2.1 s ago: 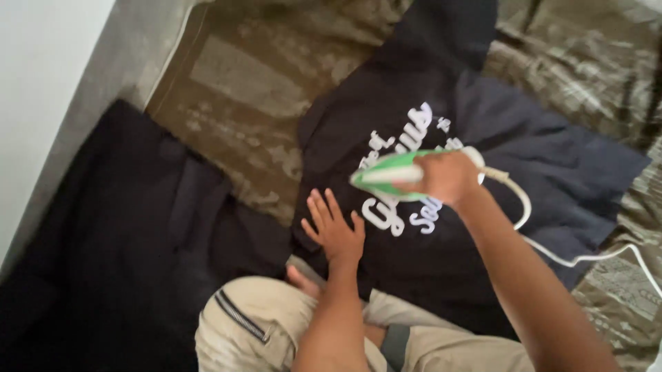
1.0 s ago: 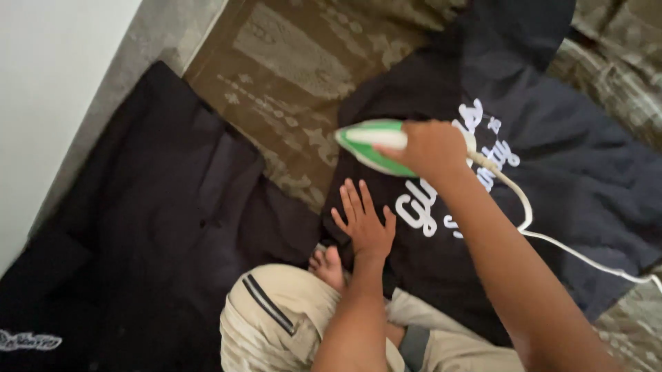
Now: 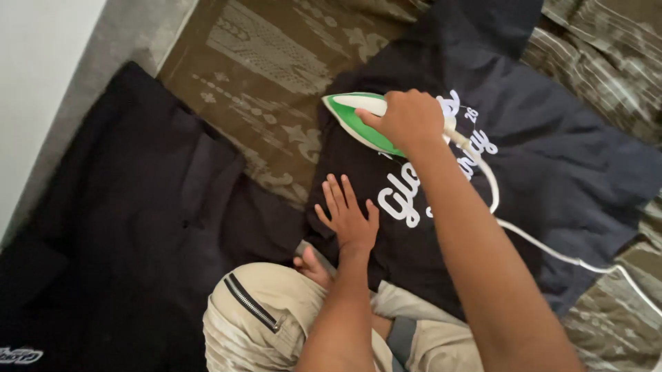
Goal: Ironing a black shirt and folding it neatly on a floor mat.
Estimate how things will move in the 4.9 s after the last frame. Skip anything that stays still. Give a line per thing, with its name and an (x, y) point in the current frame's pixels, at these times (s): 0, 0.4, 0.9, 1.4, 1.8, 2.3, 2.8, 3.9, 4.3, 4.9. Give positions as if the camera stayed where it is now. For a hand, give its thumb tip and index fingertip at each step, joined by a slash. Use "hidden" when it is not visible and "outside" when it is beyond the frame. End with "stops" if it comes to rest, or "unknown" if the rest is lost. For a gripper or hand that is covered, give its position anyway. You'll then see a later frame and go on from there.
green and white iron: (387, 124) (390, 119) (390, 148) (433, 163) (550, 242) (566, 245) (505, 182) (437, 117) (517, 154) (588, 198)
right hand: (357, 111)/(392, 113) (363, 99)/(401, 108) (371, 151)/(400, 139) (414, 153)/(442, 156) (543, 225)/(565, 241) (556, 240)/(577, 242) (492, 178)/(512, 180) (413, 108)/(444, 110) (497, 138)/(521, 147) (570, 185)/(592, 197)

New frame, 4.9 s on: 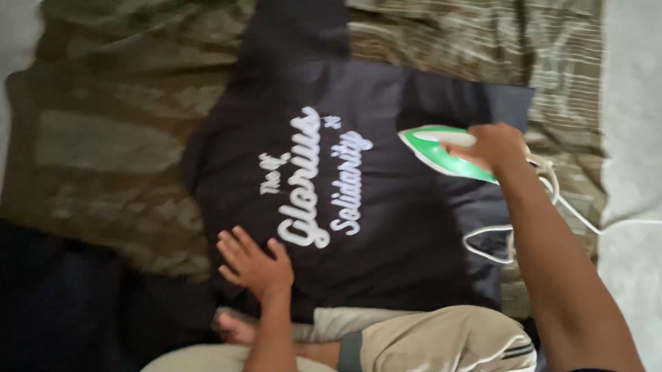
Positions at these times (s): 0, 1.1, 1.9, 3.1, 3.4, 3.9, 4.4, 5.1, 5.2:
green and white iron: (461, 152) (459, 132) (358, 101) (402, 113) (309, 102) (276, 103) (275, 123) (427, 118) (460, 119)
right hand: (439, 147)/(467, 148) (441, 119)/(468, 119) (333, 98)/(365, 95) (377, 110)/(412, 107) (285, 97)/(325, 93) (243, 101)/(281, 84) (252, 132)/(276, 106) (407, 98)/(437, 105) (447, 97)/(476, 104)

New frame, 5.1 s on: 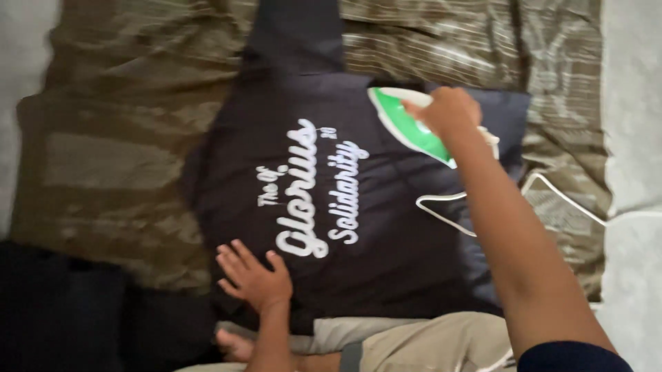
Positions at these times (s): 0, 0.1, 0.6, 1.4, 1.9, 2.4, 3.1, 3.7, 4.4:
green and white iron: (422, 124) (456, 124) (507, 135) (625, 255) (577, 276) (602, 292) stops
black shirt with white lettering: (354, 196) (354, 196) (354, 196) (354, 196) (354, 196) (351, 196) (356, 196) (358, 182) (350, 197)
left hand: (271, 255)/(234, 243) (271, 254)/(234, 242) (273, 252)/(238, 240) (277, 254)/(248, 244) (271, 255)/(243, 246) (223, 250)/(192, 246) (221, 259)/(209, 253) (220, 244)/(237, 232) (171, 258)/(183, 244)
right hand: (402, 106)/(432, 110) (442, 103)/(472, 108) (489, 117)/(519, 123) (644, 264)/(612, 272) (575, 289)/(581, 289) (450, 347)/(449, 323) (412, 327)/(415, 318) (424, 300)/(424, 289) (530, 336)/(512, 319)

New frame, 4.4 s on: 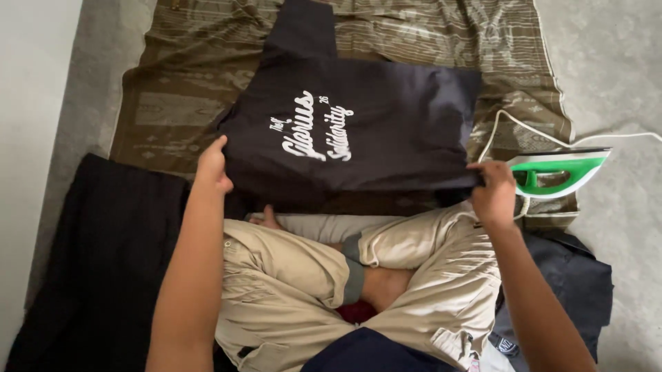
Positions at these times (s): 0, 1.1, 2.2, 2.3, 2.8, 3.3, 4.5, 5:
green and white iron: (553, 173) (553, 173) (552, 181) (550, 178) (464, 103) (303, 90) (315, 70) (319, 75)
black shirt with white lettering: (350, 124) (354, 193) stops
left hand: (229, 133)/(234, 138) (291, 204)/(276, 183) (471, 180)/(462, 162) (440, 156)/(431, 140) (302, 162)/(281, 146) (299, 157)/(276, 142) stops
right hand: (485, 186)/(466, 168) (480, 263)/(492, 242) (549, 198)/(571, 200) (551, 196)/(566, 193) (450, 112)/(465, 96) (286, 100)/(294, 90) (294, 59)/(314, 55) (294, 76)/(314, 68)

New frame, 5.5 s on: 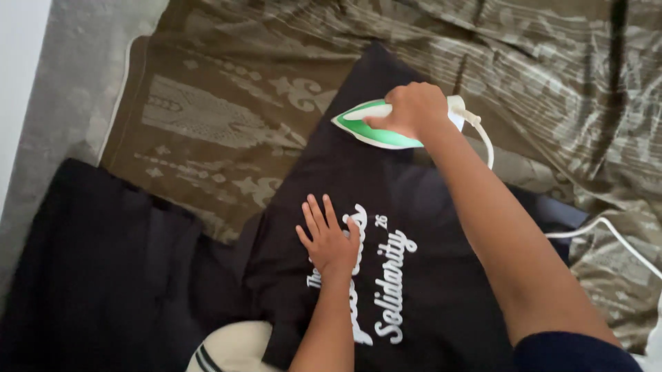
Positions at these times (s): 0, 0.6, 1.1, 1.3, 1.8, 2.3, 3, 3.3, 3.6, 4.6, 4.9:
green and white iron: (397, 123) (397, 123) (394, 110) (393, 121) (397, 119) (410, 85) (461, 117) outside outside outside outside
black shirt with white lettering: (403, 269) (403, 269) (403, 269) (403, 269) (403, 269) (403, 269) (403, 269) (403, 269) (403, 269) (430, 290) (415, 281)
left hand: (348, 221)/(325, 196) (348, 220)/(324, 195) (348, 219)/(324, 194) (349, 219)/(324, 194) (350, 218)/(325, 194) (349, 218)/(324, 194) (351, 223)/(329, 194) (353, 223)/(337, 199) (357, 224)/(343, 204) (368, 360)/(348, 320) outside/(336, 355)
right hand: (364, 115)/(390, 106) (369, 124)/(396, 112) (362, 92)/(397, 92) (357, 111)/(390, 104) (368, 101)/(402, 104) (382, 60)/(421, 64) (456, 99)/(485, 100) outside outside outside outside

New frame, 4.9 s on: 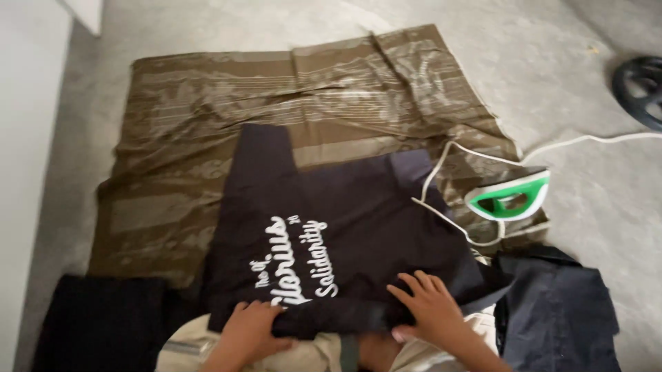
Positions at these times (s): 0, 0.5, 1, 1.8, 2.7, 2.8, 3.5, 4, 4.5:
black shirt with white lettering: (331, 243) (325, 225) (315, 251) (308, 122) (315, 136) stops
left hand: (293, 342)/(281, 312) (259, 276)/(257, 254) (252, 327)/(247, 309) unknown
right hand: (398, 332)/(390, 287) (450, 264)/(437, 243) (453, 301)/(444, 270) (366, 64)/(378, 38) (299, 198)/(316, 188) (296, 195)/(316, 178) (279, 207)/(283, 213) (395, 181)/(400, 177) (416, 165)/(414, 155)

